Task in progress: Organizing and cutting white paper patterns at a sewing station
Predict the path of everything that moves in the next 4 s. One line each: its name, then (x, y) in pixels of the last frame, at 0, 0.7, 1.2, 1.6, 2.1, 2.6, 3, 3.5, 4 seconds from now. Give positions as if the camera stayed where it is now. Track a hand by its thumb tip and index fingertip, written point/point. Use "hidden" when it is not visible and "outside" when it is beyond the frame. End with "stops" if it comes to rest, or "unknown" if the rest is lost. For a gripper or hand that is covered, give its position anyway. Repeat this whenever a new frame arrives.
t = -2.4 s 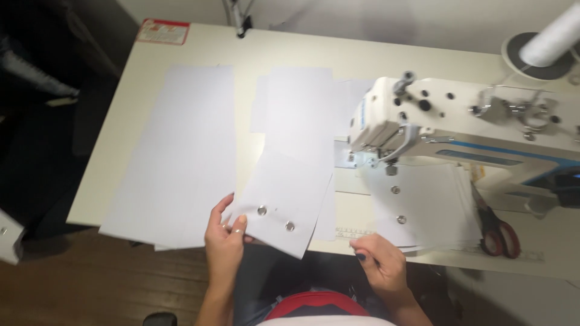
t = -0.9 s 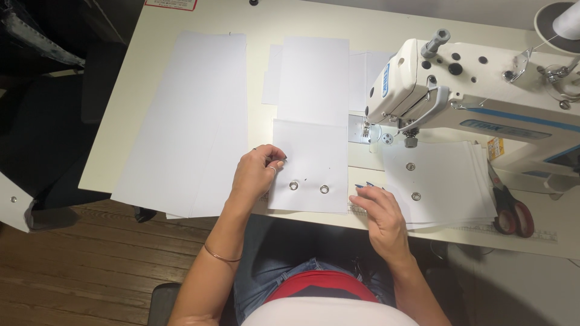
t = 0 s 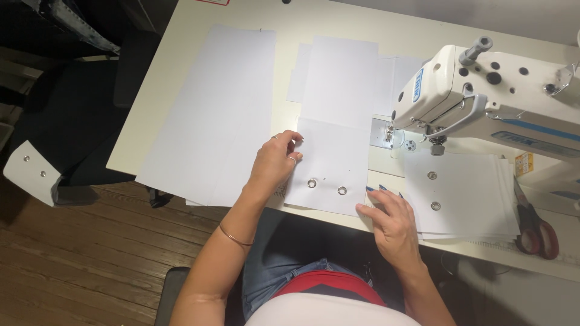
small white panel with two eyelets: (331, 168) (328, 166) (327, 169) (327, 169) (336, 169) (347, 167) stops
long white strip: (338, 115) (336, 114) (332, 119) (331, 119) (343, 121) (353, 118) stops
left hand: (297, 155)/(298, 141) (353, 153)/(359, 134) (351, 129)/(347, 123) (351, 126)/(347, 123) (364, 129)/(364, 126) (370, 126)/(374, 122) stops
right hand: (376, 212)/(358, 210) (368, 215)/(358, 205) (369, 213)/(359, 204) (368, 210)/(360, 203) (365, 221)/(362, 208) (370, 219)/(373, 206) (370, 219)/(373, 206) (532, 221)/outside (532, 215)/(577, 203)

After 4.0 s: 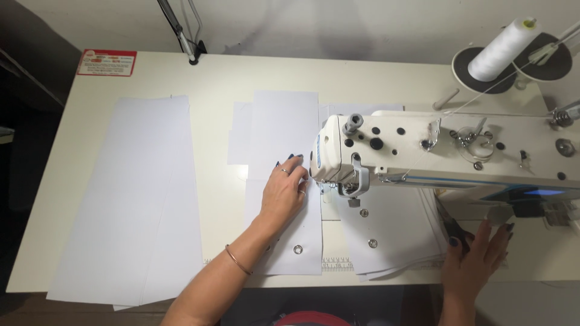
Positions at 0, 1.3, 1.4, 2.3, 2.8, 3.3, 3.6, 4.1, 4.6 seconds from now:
small white panel with two eyelets: (285, 228) (285, 225) (285, 226) (283, 214) (283, 198) (283, 191) (282, 185) (283, 176) (283, 167)
long white strip: (284, 175) (286, 173) (285, 174) (283, 169) (283, 151) (284, 146) (284, 139) (285, 130) (282, 122)
left hand: (301, 180)/(303, 178) (302, 180)/(303, 177) (302, 180)/(304, 178) (298, 250)/(308, 234) (295, 235)/(290, 186) (285, 237)/(302, 237) (283, 232)/(299, 232) (281, 222)/(299, 221) (288, 211)/(303, 209)
right hand: (457, 239)/(488, 223) (465, 246)/(490, 228) (440, 246)/(456, 226) (327, 270)/(312, 255) (318, 252)/(312, 233) (318, 253)/(311, 229) (317, 241)/(310, 221) (319, 234)/(310, 210) (318, 224)/(311, 199)

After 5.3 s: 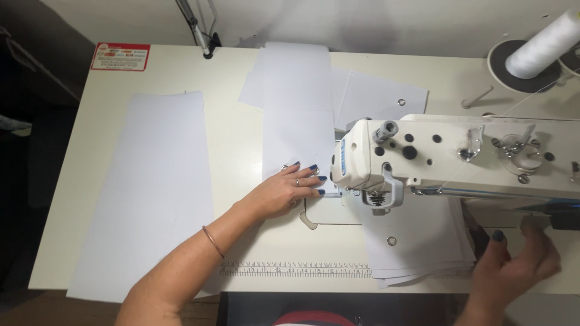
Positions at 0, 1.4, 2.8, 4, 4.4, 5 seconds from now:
small white panel with two eyelets: (298, 152) (298, 143) (304, 142) (295, 220) (290, 216) (288, 213)
long white strip: (298, 109) (297, 100) (302, 101) (232, 218) (227, 210) (229, 203)
left hand: (297, 195)/(319, 194) (296, 188)/(318, 185) (289, 117)/(260, 108) (312, 219)/(312, 193) (297, 197)/(301, 179) (246, 160)/(243, 160)
right hand: (501, 240)/(522, 224) (512, 251)/(537, 252) (364, 224)/(365, 221) (324, 284)/(317, 271) (471, 254)/(467, 243) unknown

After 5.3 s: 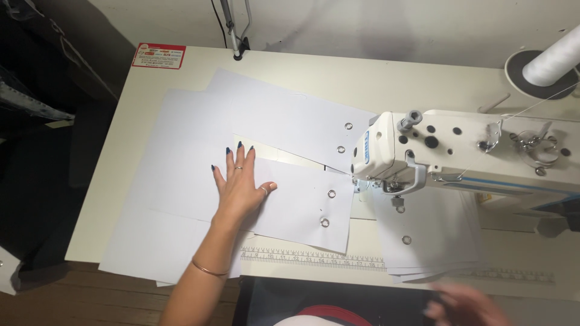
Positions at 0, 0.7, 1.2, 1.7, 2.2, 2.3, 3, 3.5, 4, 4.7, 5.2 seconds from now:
small white panel with two eyelets: (306, 206) (300, 210) (304, 212) (307, 210) (307, 210) (307, 210) (307, 210) (307, 210) (313, 211) (311, 212) (312, 216)
long white strip: (254, 195) (246, 197) (251, 201) (254, 203) (254, 203) (254, 203) (254, 203) (254, 203) (253, 202) (251, 204) (251, 214)
red and black scissors: hidden (309, 184) (309, 184) (310, 188) (313, 188) (314, 188) (315, 203) (374, 259) (496, 253) stops
left hand: (274, 185)/(253, 153) (269, 159)/(263, 158) (272, 173)/(261, 167) (271, 158)/(271, 163) (269, 159)/(270, 163) (268, 158)/(269, 163) (269, 158)/(269, 160) (240, 129)/(240, 135) (319, 179)/(320, 172) (319, 251)/(337, 244) (305, 259)/(319, 249)
right hand: (422, 319)/(420, 280) (312, 194)/(303, 181) (316, 189)/(306, 184) (316, 201)/(307, 185) (321, 204)/(312, 186) (321, 206)/(312, 186) (329, 223)/(314, 195) (400, 270)/(376, 249) (515, 282)/(512, 265) (385, 267)/(364, 261) (366, 263)/(349, 263)

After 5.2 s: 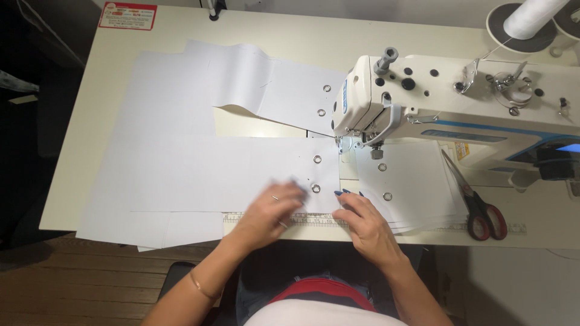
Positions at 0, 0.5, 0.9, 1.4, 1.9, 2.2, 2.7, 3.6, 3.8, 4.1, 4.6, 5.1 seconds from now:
small white panel with two eyelets: (297, 174) (297, 174) (297, 172) (297, 161) (298, 148) (298, 140) (295, 130) (294, 112) stops
long white strip: (236, 174) (234, 174) (237, 172) (237, 159) (239, 147) (240, 138) (242, 128) (243, 109) stops
left hand: (291, 215)/(304, 204) (283, 211)/(297, 206) (323, 194)/(329, 173) (322, 183)/(329, 161) (322, 169)/(330, 147) (322, 158)/(326, 134) (322, 148)/(329, 123) (321, 129)/(330, 104) stops
right hand: (350, 215)/(334, 216) (332, 231)/(320, 214) (327, 229)/(322, 209) (325, 216)/(324, 192) (327, 205)/(326, 179) (325, 198)/(326, 170) (323, 189)/(327, 155) (486, 197)/(509, 179) (490, 197)/(497, 181) (489, 196)/(496, 182) (570, 178)/outside (383, 148)/(389, 161)

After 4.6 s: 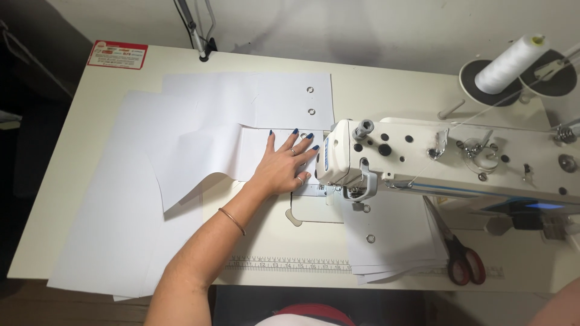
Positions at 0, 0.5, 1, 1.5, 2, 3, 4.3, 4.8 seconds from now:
small white panel with two eyelets: (281, 156) (280, 158) (281, 154) (284, 228) (288, 235) (287, 225) (289, 174) (288, 158)
long white strip: (228, 152) (228, 154) (224, 155) (279, 280) (287, 284) (287, 271) (285, 223) (284, 211)
left hand: (308, 174)/(317, 151) (307, 176)/(317, 152) (267, 149)/(248, 123) (238, 252)/(236, 255) (324, 251)/(320, 215) (322, 264)/(316, 223) (324, 260)/(318, 218) (321, 242)/(318, 208)
right hand: (539, 243)/(555, 236) (367, 192)/(373, 204) (355, 213)/(362, 229) (353, 271)/(345, 265) (316, 316)/(305, 301) outside (304, 307)/(295, 312) (370, 224)/(374, 209)

